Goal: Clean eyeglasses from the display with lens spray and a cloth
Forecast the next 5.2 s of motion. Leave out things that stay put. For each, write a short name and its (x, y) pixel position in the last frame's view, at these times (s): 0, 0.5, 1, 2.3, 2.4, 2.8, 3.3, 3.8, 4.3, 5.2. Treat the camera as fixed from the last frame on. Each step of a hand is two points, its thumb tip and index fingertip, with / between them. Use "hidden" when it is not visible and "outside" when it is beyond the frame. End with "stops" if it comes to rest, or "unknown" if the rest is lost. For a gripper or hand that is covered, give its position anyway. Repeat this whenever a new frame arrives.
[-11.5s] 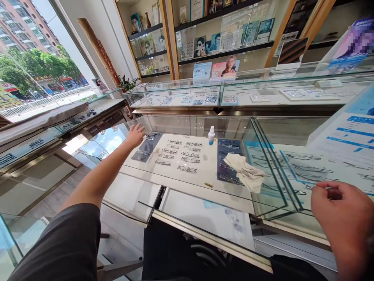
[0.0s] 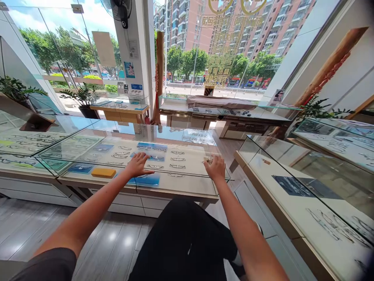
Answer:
white drawer with blue portrait card: (176, 195) (176, 195) (176, 195) (176, 206) (176, 208) (175, 217) stops
rimless eyeglasses: hidden (177, 174) (177, 174) (177, 174) (177, 174) (177, 174) (177, 174) (177, 174) (177, 174) (167, 185)
black-framed eyeglasses: (178, 166) (178, 166) (178, 166) (178, 166) (178, 166) (178, 166) (178, 166) (178, 166) (178, 166) (166, 182)
left hand: (155, 170)/(150, 157) (154, 173)/(153, 155) (154, 172)/(153, 155) (152, 164)/(154, 155) (152, 164)/(154, 155) (152, 160)/(151, 152) (152, 153)/(149, 145) (159, 146)/(154, 143) (155, 141)/(148, 144) (156, 141)/(149, 144)
right hand: (207, 160)/(211, 155) (190, 203)/(195, 207) (198, 197)/(200, 199) (202, 228)/(205, 233) (203, 233)/(206, 237) (198, 260)/(198, 268) (193, 232)/(198, 227) (181, 198)/(185, 199) (179, 176)/(179, 171) (172, 187)/(171, 183)

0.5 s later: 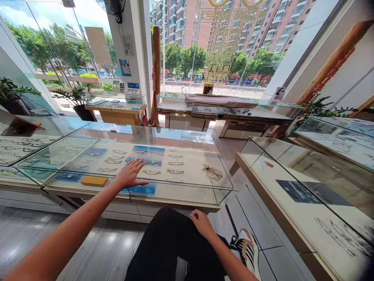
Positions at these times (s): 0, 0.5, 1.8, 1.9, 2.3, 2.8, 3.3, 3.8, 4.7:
white drawer with blue portrait card: (174, 203) (174, 203) (173, 218) (173, 220) (172, 231) stops
rimless eyeglasses: (175, 181) (175, 181) (175, 181) (175, 181) (175, 181) (175, 181) (175, 181) (175, 181) (163, 196)
black-framed eyeglasses: (175, 172) (175, 172) (175, 172) (175, 172) (175, 172) (175, 172) (175, 172) (175, 172) (162, 192)
left hand: (148, 182)/(147, 162) (148, 182)/(147, 162) (146, 173)/(148, 162) (146, 173)/(148, 162) (145, 168)/(145, 158) (146, 160)/(143, 151) (155, 151)/(149, 148) (150, 146)/(142, 149) (151, 146)/(143, 150)
right hand: (189, 215)/(194, 219) (196, 206)/(199, 208) (202, 243)/(205, 248) (203, 249)/(206, 253) outside (191, 261)/(196, 253) (178, 211)/(183, 213) (177, 183)/(176, 177) (168, 197)/(167, 193)

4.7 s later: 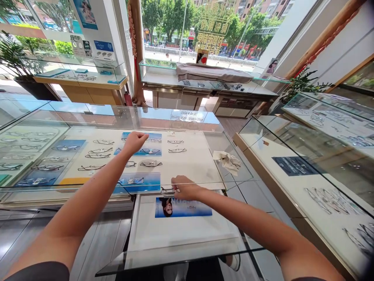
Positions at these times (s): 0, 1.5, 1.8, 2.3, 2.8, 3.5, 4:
rimless eyeglasses: (172, 194) (189, 167) stops
black-framed eyeglasses: (171, 190) (185, 161) (186, 161) (186, 161) (186, 157) (189, 156) (189, 156)
left hand: (149, 135)/(138, 141) (141, 130)/(131, 136) (141, 130)/(132, 136) (141, 130)/(132, 136) (142, 130)/(132, 136) (141, 128)/(139, 135) (142, 131)/(139, 131)
right hand: (178, 193)/(176, 189) (195, 167)/(193, 166) (197, 168)/(199, 168) (196, 169)/(198, 171) (192, 165)/(192, 165) (175, 193)/(178, 191) (176, 158)/(174, 158)

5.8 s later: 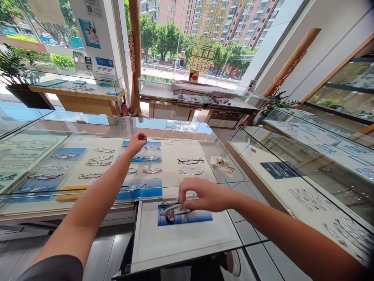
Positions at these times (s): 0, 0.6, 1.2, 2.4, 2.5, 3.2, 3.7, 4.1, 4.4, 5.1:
rimless eyeglasses: (192, 173) (192, 173) (192, 173) (192, 173) (192, 173) (192, 173) (190, 169) (186, 159) (185, 157) (187, 159)
thin dark-framed eyeglasses: (175, 210) (182, 144) (182, 153) (186, 154) stops
thin metal-framed eyeglasses: (173, 205) (181, 142) (181, 148) (186, 148) stops
left hand: (146, 144)/(146, 139) (147, 143)/(146, 139) (147, 143)/(146, 139) (145, 145)/(146, 139) (145, 144)/(146, 139) (137, 148)/(131, 143) (112, 153)/(102, 147) stops
right hand: (183, 207)/(183, 205) (188, 143)/(188, 145) (187, 152)/(187, 153) (155, 215)/(155, 216) (152, 222)/(152, 222) (195, 172)/(194, 172) (194, 167)/(193, 169) (191, 159)/(190, 162) (189, 156)/(188, 157) (141, 200)/(138, 202)

